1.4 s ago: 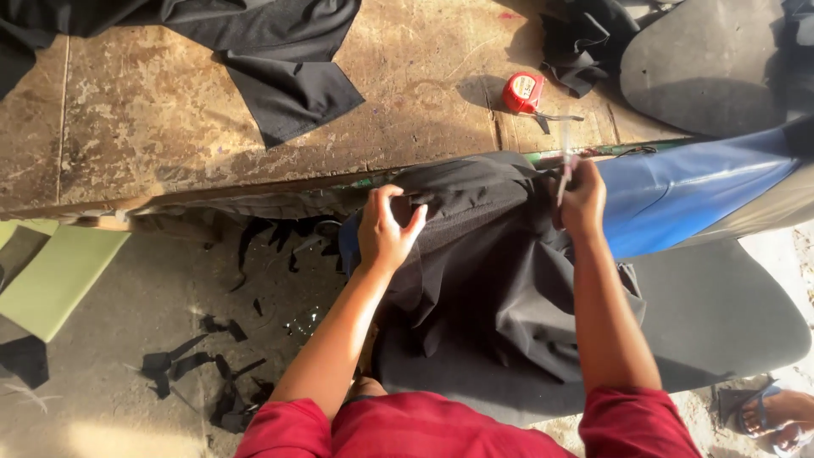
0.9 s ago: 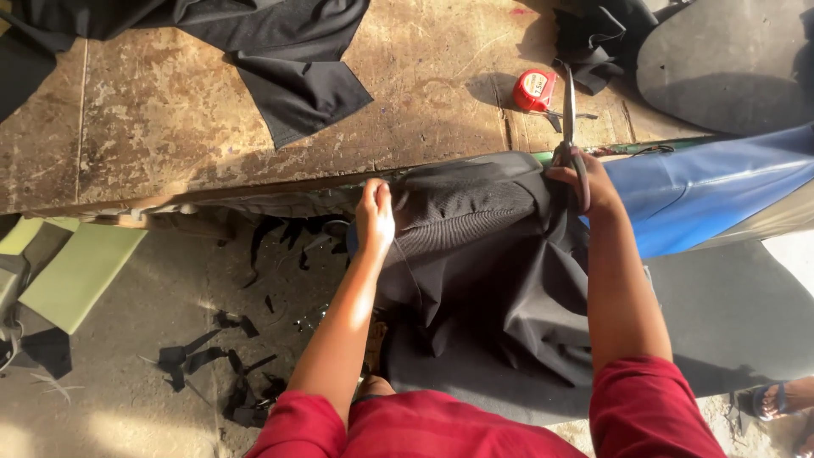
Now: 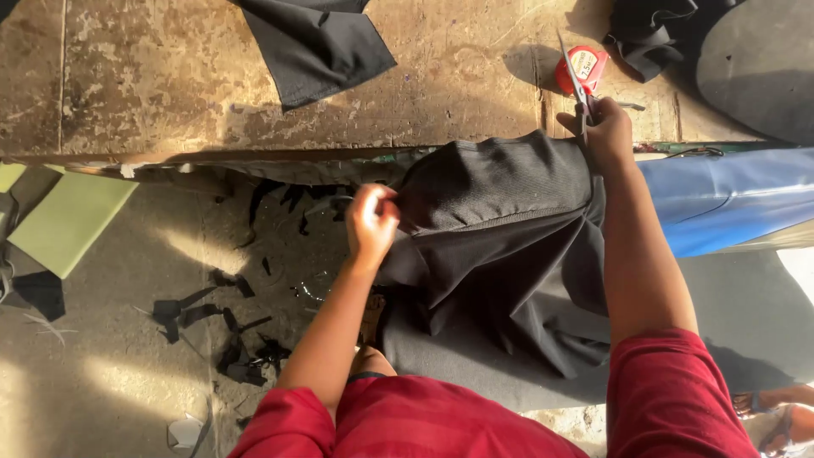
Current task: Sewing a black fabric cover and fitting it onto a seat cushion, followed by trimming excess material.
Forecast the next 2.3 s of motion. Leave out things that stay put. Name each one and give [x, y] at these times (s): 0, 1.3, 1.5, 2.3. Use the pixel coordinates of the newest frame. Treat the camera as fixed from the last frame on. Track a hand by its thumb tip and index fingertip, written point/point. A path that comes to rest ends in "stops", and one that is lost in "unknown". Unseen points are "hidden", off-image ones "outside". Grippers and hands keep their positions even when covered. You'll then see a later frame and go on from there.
scissors with maroon handles: [581, 98] [583, 117] [587, 122] [596, 114]
left hand: [391, 202]/[390, 191] [349, 267]/[350, 263] [379, 281]/[367, 266] [369, 244]/[366, 230]
right hand: [555, 119]/[586, 119] [561, 137]/[584, 145] [566, 141]/[593, 150] [581, 140]/[594, 140]

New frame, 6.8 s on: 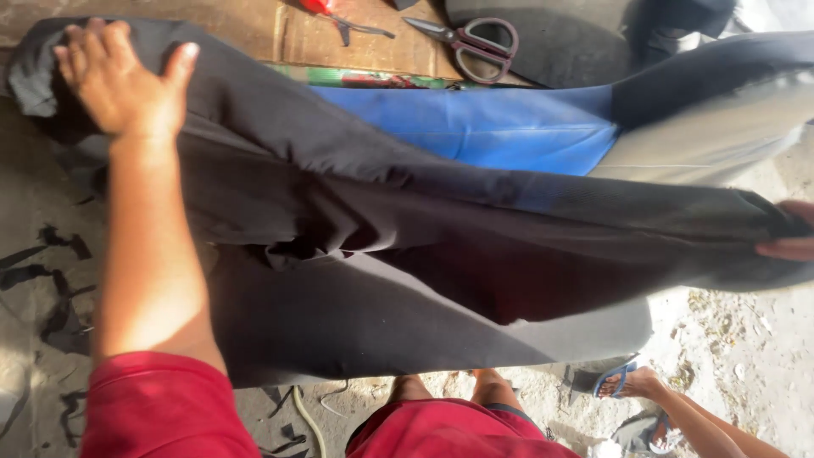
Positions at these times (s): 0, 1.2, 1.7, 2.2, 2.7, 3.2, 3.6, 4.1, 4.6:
black fabric seat cover: [407, 210] [603, 180] [613, 158] [621, 170] [662, 165] [624, 170] [646, 163] [623, 164] [582, 172]
left hand: [191, 43]/[121, 27] [692, 74]/[670, 75] [710, 36]/[707, 25] [722, 62]/[728, 29] [765, 83]/[762, 31] [757, 112]/[783, 38] [757, 112]/[781, 38] [749, 115]/[785, 38] [738, 118]/[792, 38]
right hand: [755, 234]/[756, 213] outside outside outside outside [786, 128]/[793, 116] outside/[803, 103] [798, 117]/[770, 111] [703, 206]/[701, 204]

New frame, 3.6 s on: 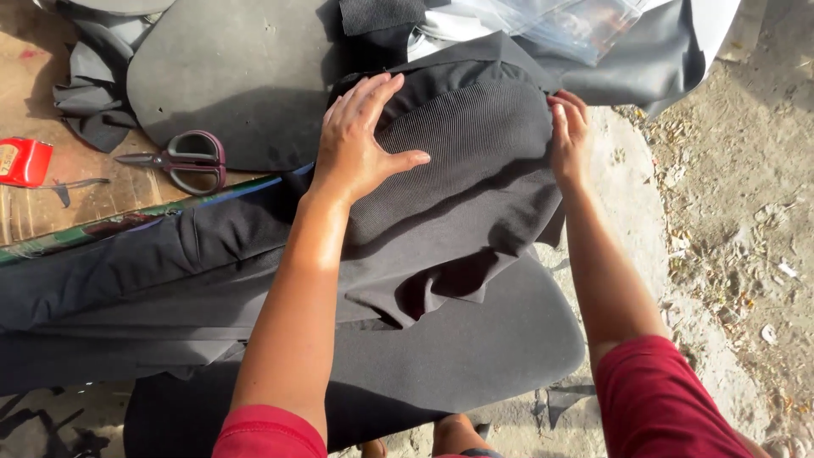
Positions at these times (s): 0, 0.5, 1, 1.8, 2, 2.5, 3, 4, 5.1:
black fabric seat cover: [362, 235] [359, 233] [364, 234] [383, 212] [406, 210] [373, 232] [352, 249] [301, 271] [270, 286]
left hand: [428, 158]/[399, 79] [424, 163]/[401, 79] [417, 169]/[403, 79] [425, 165]/[404, 82] [425, 165]/[399, 89] [429, 172]/[406, 77] [407, 180]/[375, 104] [401, 208]/[334, 180] [210, 244]/[175, 234]
right hand: [568, 96]/[558, 93] [570, 104]/[556, 99] [572, 201]/[579, 194] [573, 210]/[584, 198] [599, 196]/[601, 194] [599, 119]/[607, 100] [490, 164]/[553, 88] [544, 36]/[535, 16] unknown

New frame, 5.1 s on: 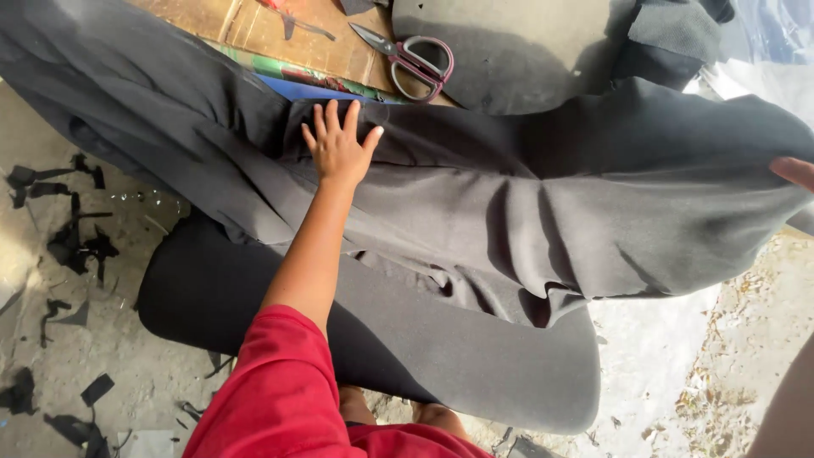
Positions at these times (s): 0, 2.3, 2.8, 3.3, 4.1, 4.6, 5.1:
black fabric seat cover: [401, 197] [269, 177] [275, 178] [274, 165] [256, 148] [212, 132] [124, 108]
left hand: [380, 130]/[356, 105] [56, 15]/outside [34, 18]/outside unknown

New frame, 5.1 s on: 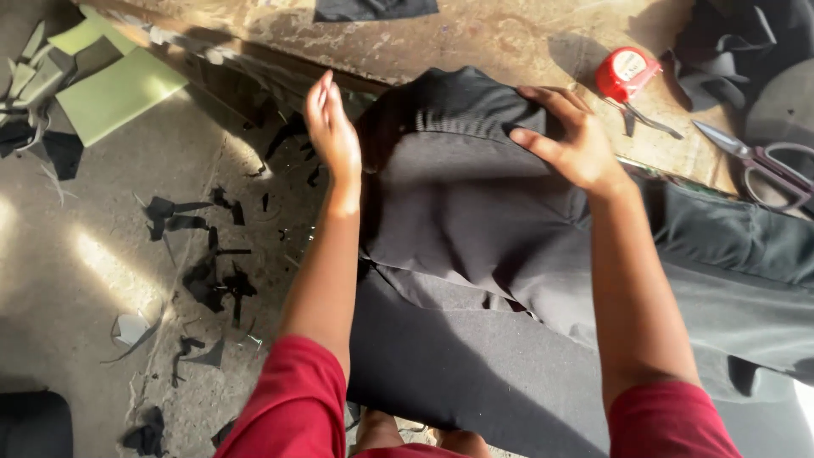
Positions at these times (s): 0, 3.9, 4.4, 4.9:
black fabric seat cover: [547, 229] [482, 195] [473, 186] [488, 170]
left hand: [344, 90]/[336, 79] [364, 195]/[363, 193] [355, 198]/[364, 199] [410, 201]/[379, 137]

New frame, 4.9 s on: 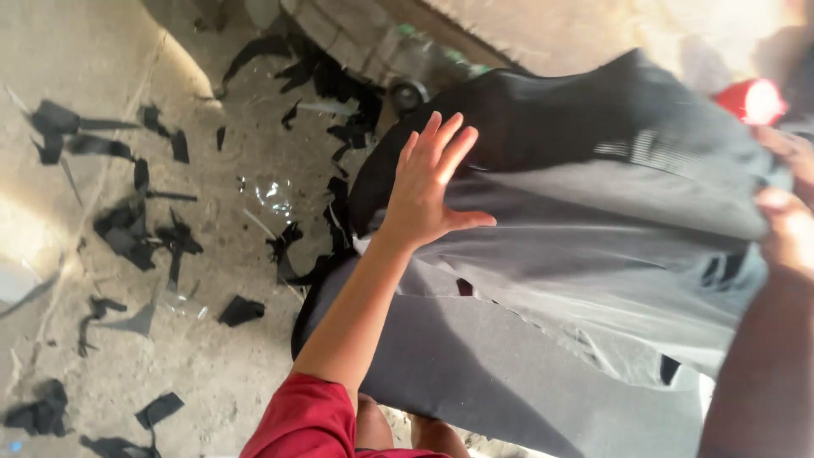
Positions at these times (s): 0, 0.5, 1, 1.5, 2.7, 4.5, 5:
black fabric seat cover: [598, 204] [688, 285] [678, 287] [731, 312] [691, 296] hidden hidden
left hand: [497, 224]/[473, 133] [471, 203]/[474, 100] [484, 139]/[508, 64] [731, 160]/[709, 99] [726, 157]/[700, 98] unknown
right hand: [772, 197]/[756, 137] [736, 294]/[779, 233] [656, 270]/[693, 179] [713, 250]/[754, 229] [686, 233]/[694, 214] [464, 437]/[462, 431] [565, 401]/[562, 402]

